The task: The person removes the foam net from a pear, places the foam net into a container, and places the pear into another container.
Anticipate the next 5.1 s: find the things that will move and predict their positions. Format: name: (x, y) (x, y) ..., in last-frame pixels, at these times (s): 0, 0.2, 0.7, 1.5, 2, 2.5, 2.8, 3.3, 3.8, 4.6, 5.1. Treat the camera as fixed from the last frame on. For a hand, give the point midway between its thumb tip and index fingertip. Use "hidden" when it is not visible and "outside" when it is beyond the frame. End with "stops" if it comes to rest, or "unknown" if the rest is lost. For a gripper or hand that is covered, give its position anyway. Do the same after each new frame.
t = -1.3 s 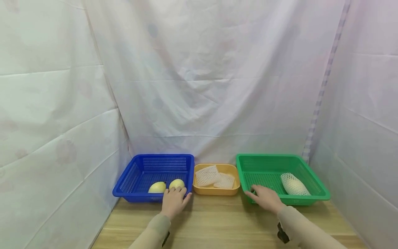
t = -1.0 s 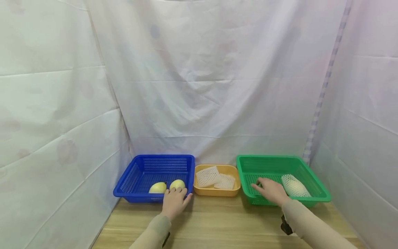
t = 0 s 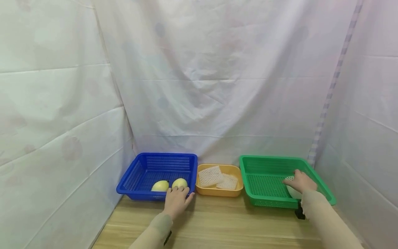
yellow pear: (296, 190) (296, 190) (296, 187) (294, 188) (292, 187) (290, 188) (289, 188) (290, 186) (291, 184) (293, 180) (294, 177)
white foam net: (294, 186) (294, 186) (293, 185) (292, 185) (290, 186) (287, 186) (286, 186) (287, 185) (288, 182) (290, 178) (291, 176)
right hand: (290, 178) (293, 180) (296, 189) (297, 189) (295, 192) (291, 191) (291, 191) (292, 190) (294, 187) (295, 182) (297, 180)

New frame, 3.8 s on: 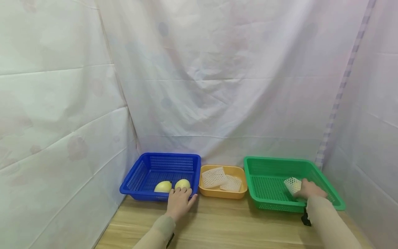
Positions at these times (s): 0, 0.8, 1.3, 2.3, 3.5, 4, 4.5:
yellow pear: (298, 187) (299, 183) (301, 180) (296, 173) (286, 167) (280, 167) (273, 166)
white foam net: (295, 186) (296, 182) (297, 179) (292, 172) (283, 166) (277, 165) (269, 165)
right hand: (300, 190) (302, 185) (304, 183) (298, 175) (287, 169) (280, 167) (274, 166)

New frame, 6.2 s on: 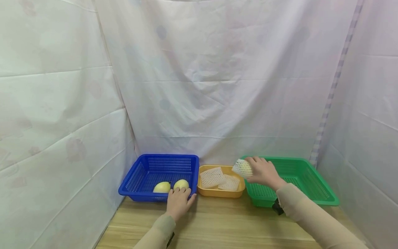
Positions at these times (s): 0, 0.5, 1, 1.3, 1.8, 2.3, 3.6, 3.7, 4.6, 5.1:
yellow pear: (247, 170) (238, 175) (232, 182) (228, 187) (223, 194) (221, 204) (219, 211) stops
white foam net: (244, 169) (236, 173) (229, 181) (225, 186) (220, 194) (219, 203) (217, 211) stops
left hand: (192, 198) (192, 198) (192, 198) (192, 198) (193, 198) (192, 199) (192, 198) (192, 198) (193, 196) (200, 195)
right hand: (246, 171) (237, 175) (230, 182) (227, 187) (223, 195) (221, 205) (220, 213) stops

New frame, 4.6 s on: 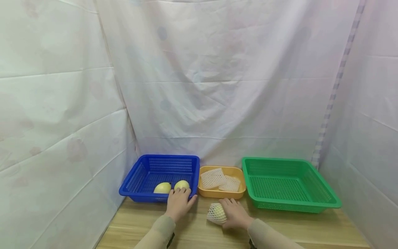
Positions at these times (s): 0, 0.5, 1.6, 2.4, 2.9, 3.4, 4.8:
left hand: (193, 197) (200, 196) (209, 211) (214, 215) (218, 217) stops

